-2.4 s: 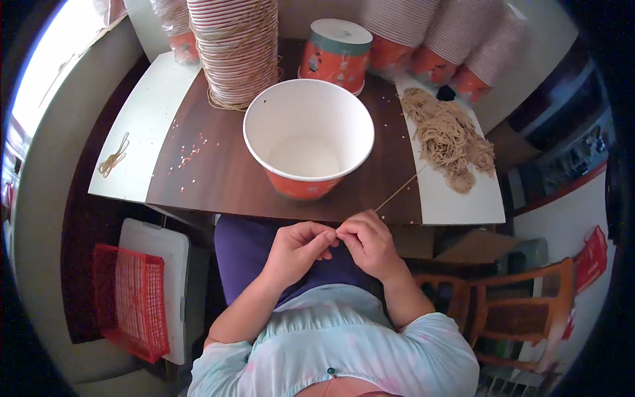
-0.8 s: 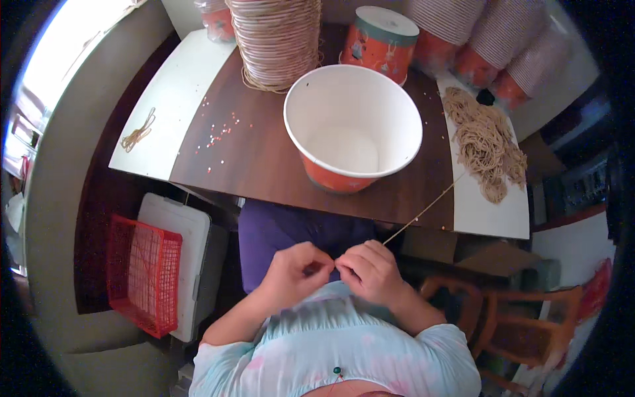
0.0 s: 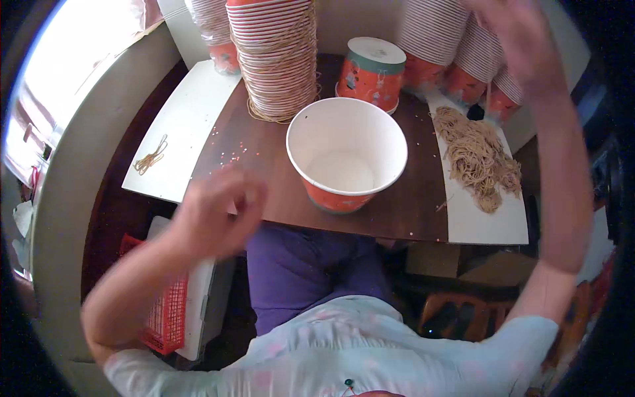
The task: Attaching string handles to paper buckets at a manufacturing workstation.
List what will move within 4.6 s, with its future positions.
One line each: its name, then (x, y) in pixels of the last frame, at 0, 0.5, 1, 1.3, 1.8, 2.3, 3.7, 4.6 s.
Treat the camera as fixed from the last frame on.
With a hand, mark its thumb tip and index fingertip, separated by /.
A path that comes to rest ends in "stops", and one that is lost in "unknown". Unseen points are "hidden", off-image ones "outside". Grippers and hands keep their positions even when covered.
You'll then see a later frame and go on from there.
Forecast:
orange paper bucket: (345, 155) (345, 155) (345, 155) (345, 155) (346, 159) hidden (365, 155) (358, 151)
piece of twine: hidden hidden hidden (426, 117) (316, 119) (315, 122) (310, 185) (328, 210)

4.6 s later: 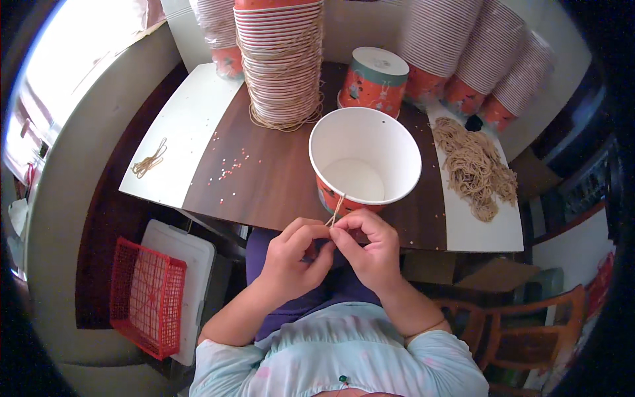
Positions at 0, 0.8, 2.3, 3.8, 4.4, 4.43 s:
orange paper bucket: (363, 162) (345, 157) (330, 153) (295, 155) stops
piece of twine: (333, 218) (339, 215) (333, 210) (318, 208) (314, 213) (314, 213)
left hand: (328, 243)/(327, 230) (334, 222)/(333, 214) (318, 217)/(318, 206) (313, 213)/(313, 213) (314, 216)/(307, 208) (314, 217)/(308, 208)
right hand: (335, 232)/(339, 227) (351, 218)/(353, 211) (356, 224)/(353, 209) (328, 203)/(322, 203) stops

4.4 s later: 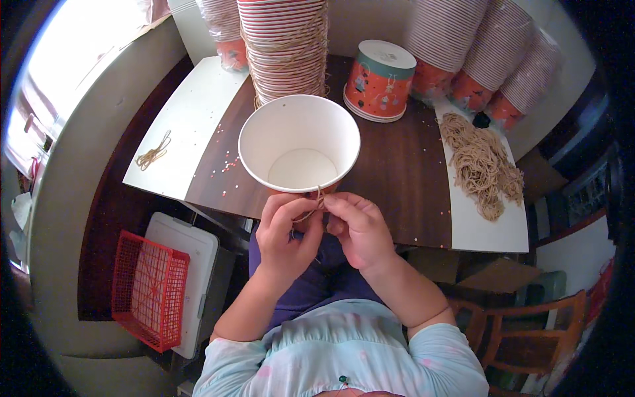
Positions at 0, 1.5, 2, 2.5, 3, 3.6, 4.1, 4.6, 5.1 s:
orange paper bucket: (300, 148) (301, 146) (299, 148) (289, 150) (289, 152) (323, 157) (366, 151) stops
piece of twine: (316, 207) (316, 198) (317, 198) (305, 217) (315, 222) (332, 228) (340, 244) (367, 231) (366, 250)
left hand: (317, 211)/(310, 201) (305, 207)/(304, 200) (307, 209)/(309, 206) (303, 233)/(305, 230) (314, 247)/(311, 246) (309, 272)/(321, 249) (284, 289)/(289, 291) (297, 246)/(322, 261) (310, 275)/(314, 282)
right hand: (332, 197)/(323, 198) (327, 194)/(322, 195) (326, 190)/(336, 190) (323, 218)/(321, 195) (314, 198)/(310, 190) (375, 175)/(375, 167) (374, 268)/(376, 208) (337, 248)/(339, 245) (341, 274)/(339, 240)

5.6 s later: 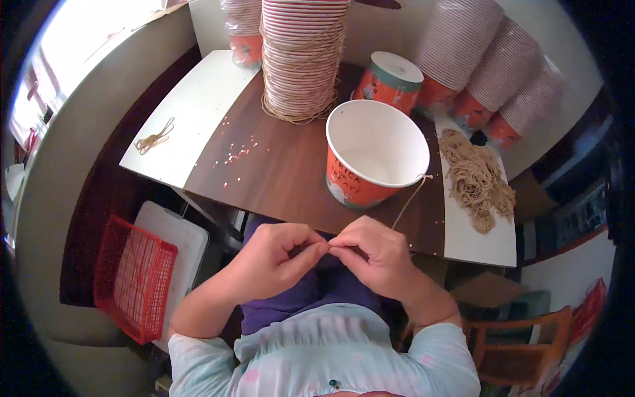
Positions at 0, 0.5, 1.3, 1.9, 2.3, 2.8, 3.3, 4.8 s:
orange paper bucket: (374, 154) (374, 154) (385, 172) (385, 173) (385, 172) (384, 173) (389, 171) (389, 171)
piece of twine: (397, 220) (406, 206) (345, 155) (342, 155) (344, 158) (342, 156) (350, 150) (350, 161)
left hand: (321, 249)/(321, 251) (336, 117)/(337, 114) (325, 159)/(328, 155) (325, 159)/(328, 153) (326, 159)/(328, 154) (326, 161)/(327, 154) (326, 145)/(326, 146) (338, 170)/(343, 159)
right hand: (335, 251)/(337, 239) (369, 123)/(371, 128) (355, 156)/(355, 158) (352, 155)/(353, 159) (355, 158)/(355, 161) (352, 156)/(351, 158) (363, 154)/(364, 152) (356, 164)/(355, 160)

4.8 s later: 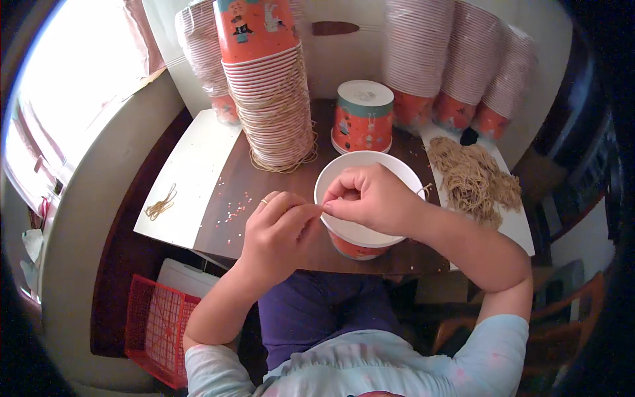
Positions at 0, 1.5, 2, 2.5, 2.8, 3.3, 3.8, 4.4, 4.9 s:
orange paper bucket: (367, 206) (365, 206) (364, 205) (347, 196) (337, 193) (339, 203) (338, 201) (333, 198) (284, 199)
piece of twine: (323, 206) (318, 202) (315, 204) (311, 248) (323, 226) (318, 225) (336, 213) (310, 239) (283, 220)
left hand: (314, 217)/(316, 208) (307, 206)/(309, 197) (311, 206)/(306, 206) (291, 268)/(293, 270) (299, 235)/(304, 238) (311, 229)/(319, 225) (309, 236)/(311, 229) (302, 251)/(299, 246) (295, 253)/(291, 247)
right hand: (330, 209)/(329, 204) (327, 197)/(329, 201) (322, 202)/(326, 203) (354, 238)/(355, 218) (357, 234)/(359, 223) (313, 224)/(312, 208) (334, 244)/(337, 238) (323, 257)/(323, 252) (310, 246)/(299, 244)

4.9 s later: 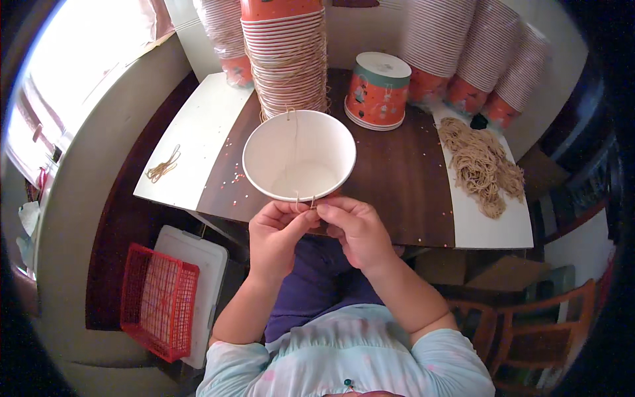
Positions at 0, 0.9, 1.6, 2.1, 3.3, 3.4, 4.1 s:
left hand: (308, 214)/(303, 208) (309, 216)/(304, 208) (301, 209)/(299, 206) (298, 209)/(298, 206) (301, 212)/(302, 209) (300, 212)/(302, 209) (296, 214)/(292, 215)
right hand: (325, 207)/(312, 205) (323, 205)/(313, 205) (324, 201)/(323, 197) (320, 209)/(322, 200) (319, 208)/(323, 203) (320, 208)/(323, 202) (310, 214)/(311, 204)

